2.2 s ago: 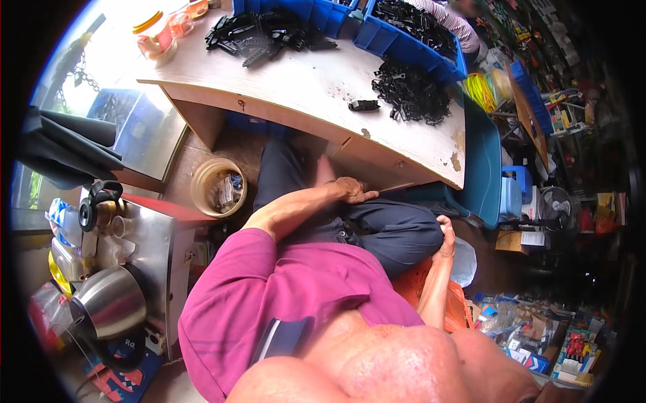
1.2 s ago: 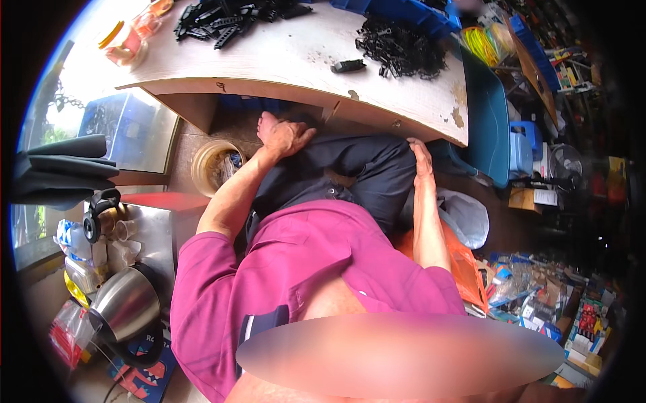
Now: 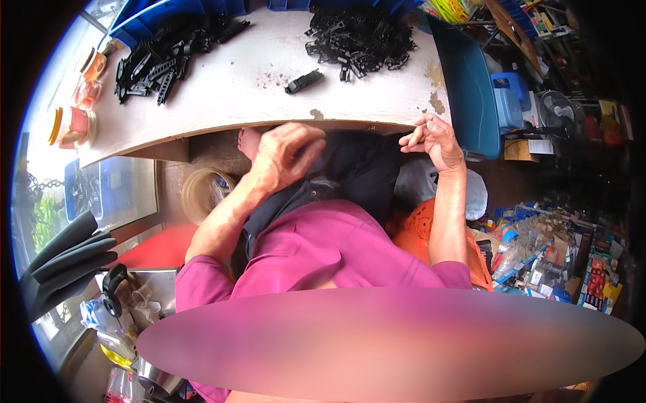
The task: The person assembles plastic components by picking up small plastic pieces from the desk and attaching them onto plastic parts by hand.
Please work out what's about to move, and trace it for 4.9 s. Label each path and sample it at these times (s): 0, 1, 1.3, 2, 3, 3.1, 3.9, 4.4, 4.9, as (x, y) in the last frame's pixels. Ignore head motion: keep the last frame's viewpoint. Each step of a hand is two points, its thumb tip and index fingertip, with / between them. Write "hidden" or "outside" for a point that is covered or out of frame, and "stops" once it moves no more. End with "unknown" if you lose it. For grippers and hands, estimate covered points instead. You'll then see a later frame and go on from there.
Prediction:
handful of black plastic clips: hidden hidden hidden hidden hidden hidden outside (307, 12) (312, 6)
left hand: (320, 147)/(322, 135) outside outside outside outside outside outside (298, 31)/(292, 12) (295, 45)/(277, 19)
right hand: (432, 123)/(416, 123) (440, 59)/(436, 65) stops

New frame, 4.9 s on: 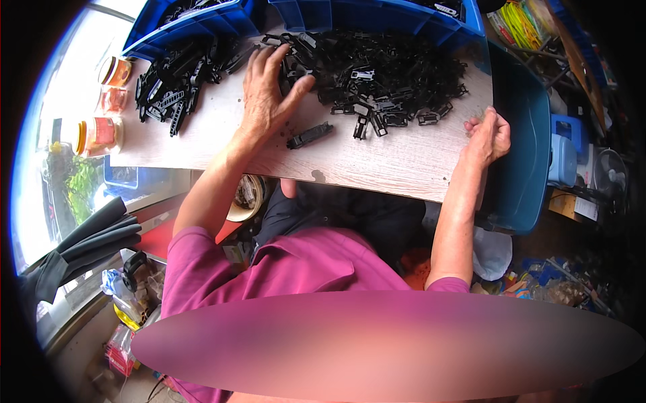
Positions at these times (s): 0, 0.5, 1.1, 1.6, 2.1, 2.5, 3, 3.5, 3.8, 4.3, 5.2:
handful of black plastic clips: hidden hidden hidden hidden hidden hidden outside outside outside (299, 45) (302, 43)
left hand: (312, 80)/(290, 46) (330, 68)/(305, 29) outside outside outside outside outside outside outside (316, 49)/(303, 23) (316, 52)/(302, 28)

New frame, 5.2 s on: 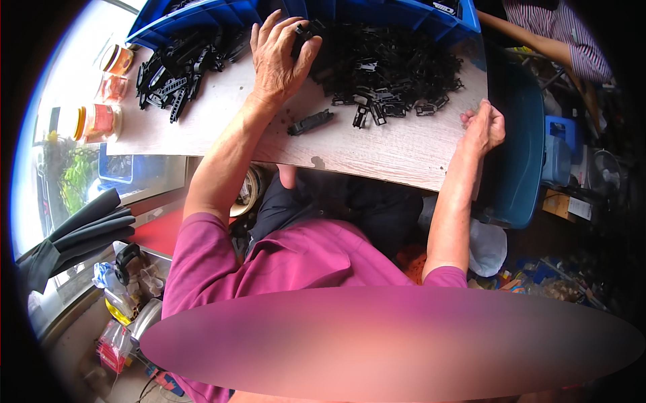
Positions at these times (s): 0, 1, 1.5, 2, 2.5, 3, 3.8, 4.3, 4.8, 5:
long black plastic part: (310, 122) (310, 122) (310, 122) (310, 122) (310, 122) (308, 112) (321, 129) (324, 134) (347, 152) (401, 144)
handful of black plastic clips: (306, 35) (275, 67) stops
small black plastic clip: hidden (286, 109) (306, 140) (338, 154) (344, 158) (352, 138) (337, 132) (339, 132) hidden hidden
left hand: (321, 43)/(308, 21) (309, 111)/(309, 110) (312, 149)/(320, 137) (338, 165)/(341, 158) (334, 161)/(334, 144) (312, 124)/(303, 109) (327, 140)/(325, 123) (319, 132)/(319, 128) (339, 148)/(341, 143) (358, 139)/(354, 123)
right hand: (485, 100)/(480, 106) (484, 94)/(481, 101) (464, 101)/(461, 100) (348, 152)/(349, 145) (350, 151)/(352, 154) (371, 131)/(370, 141) (350, 122)/(352, 131) (343, 129)/(348, 137) (364, 143)/(360, 156) (424, 143)/(419, 159)

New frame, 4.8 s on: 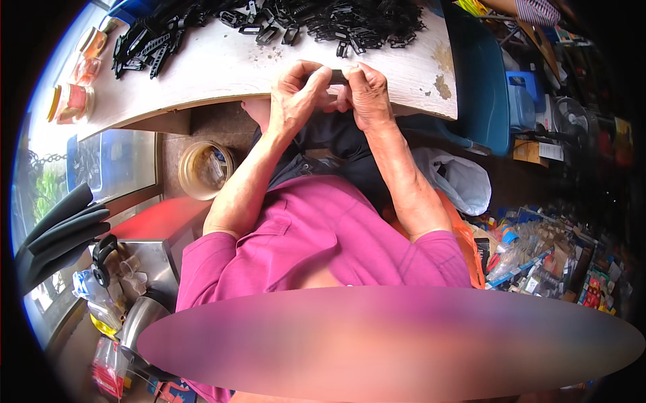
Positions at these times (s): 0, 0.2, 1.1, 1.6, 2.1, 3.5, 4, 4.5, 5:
long black plastic part: (333, 77) (380, 69) hidden hidden hidden hidden hidden hidden hidden
small black plastic clip: hidden hidden (352, 53) (340, 65) (332, 66) (322, 69) hidden hidden hidden
long black plastic part: hidden hidden hidden hidden hidden (309, 73) (288, 72) (251, 65) (263, 43)
left hand: (325, 72)/(325, 71) (340, 67)/(336, 53) (344, 54)/(344, 61) (332, 59)/(336, 62) (168, 57)/(154, 50) (314, 78)/(314, 67) (286, 66)/(287, 64) (259, 65)/(251, 58) (271, 49)/(265, 40)
right hand: (349, 66)/(345, 80) (400, 66)/(398, 80) (363, 56)/(361, 55) (350, 58)/(353, 61) (346, 58)/(346, 61) (331, 62)/(335, 68) (314, 57)/(321, 59) (284, 42)/(306, 39) (290, 64)/(297, 63)

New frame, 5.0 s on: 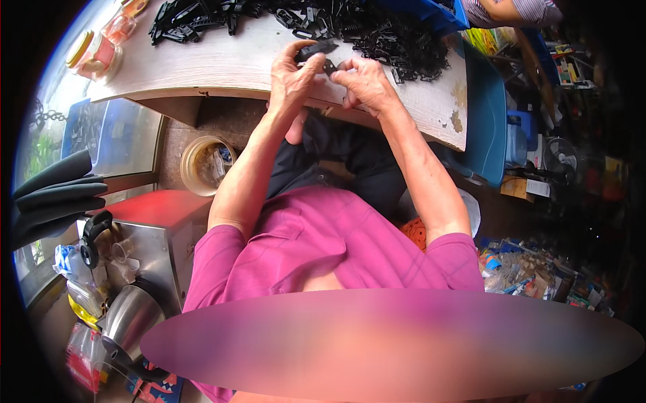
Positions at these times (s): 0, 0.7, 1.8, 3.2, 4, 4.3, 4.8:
long black plastic part: (316, 49) (318, 72) (334, 102) hidden hidden hidden hidden
small black plastic clip: (330, 69) (347, 82) (346, 103) hidden hidden hidden hidden
small black plastic clip: hidden hidden hidden (357, 62) (367, 86) (361, 82) (359, 82)
left hand: (324, 57)/(317, 47) (323, 80)/(317, 66) (336, 100)/(333, 102) (355, 59)/(356, 56) (362, 73)/(367, 79) (307, 32)/(300, 26) (248, 8)/outside
right hand: (335, 75)/(339, 76) (359, 79)/(355, 89) (352, 97)/(351, 106) (408, 85)/(406, 82) (371, 79)/(371, 83) stops

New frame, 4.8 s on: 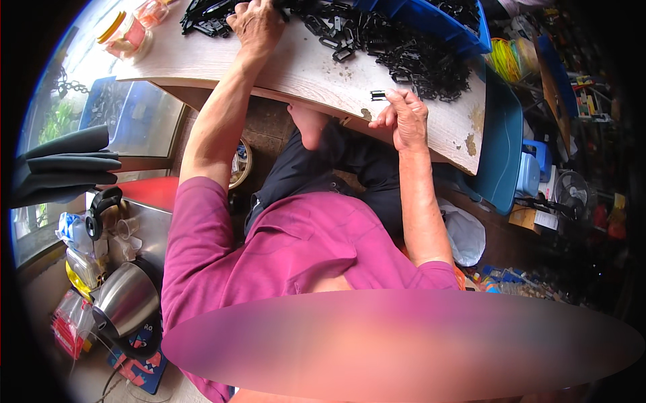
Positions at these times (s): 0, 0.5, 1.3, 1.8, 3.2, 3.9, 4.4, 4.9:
long black plastic part: hidden (336, 64) (361, 89) (350, 88) (319, 54) (335, 57) (334, 58) (347, 69)
small black plastic clip: hidden hidden hidden hidden hidden (353, 60) (350, 68) (381, 67)
left hand: (279, 10)/outside (333, 74)/(331, 63) (362, 97)/(364, 81) (356, 84)/(356, 81) (324, 55)/(319, 47) (341, 58)/(336, 52) (344, 62)/(337, 51) (349, 74)/(347, 66)
right hand: (390, 92)/(387, 95) (397, 87)/(392, 92) (381, 86)/(383, 94) (367, 80)/(374, 87) (344, 58)/(356, 67) (353, 62)/(344, 69) (358, 69)/(350, 72) (387, 69)/(380, 66)

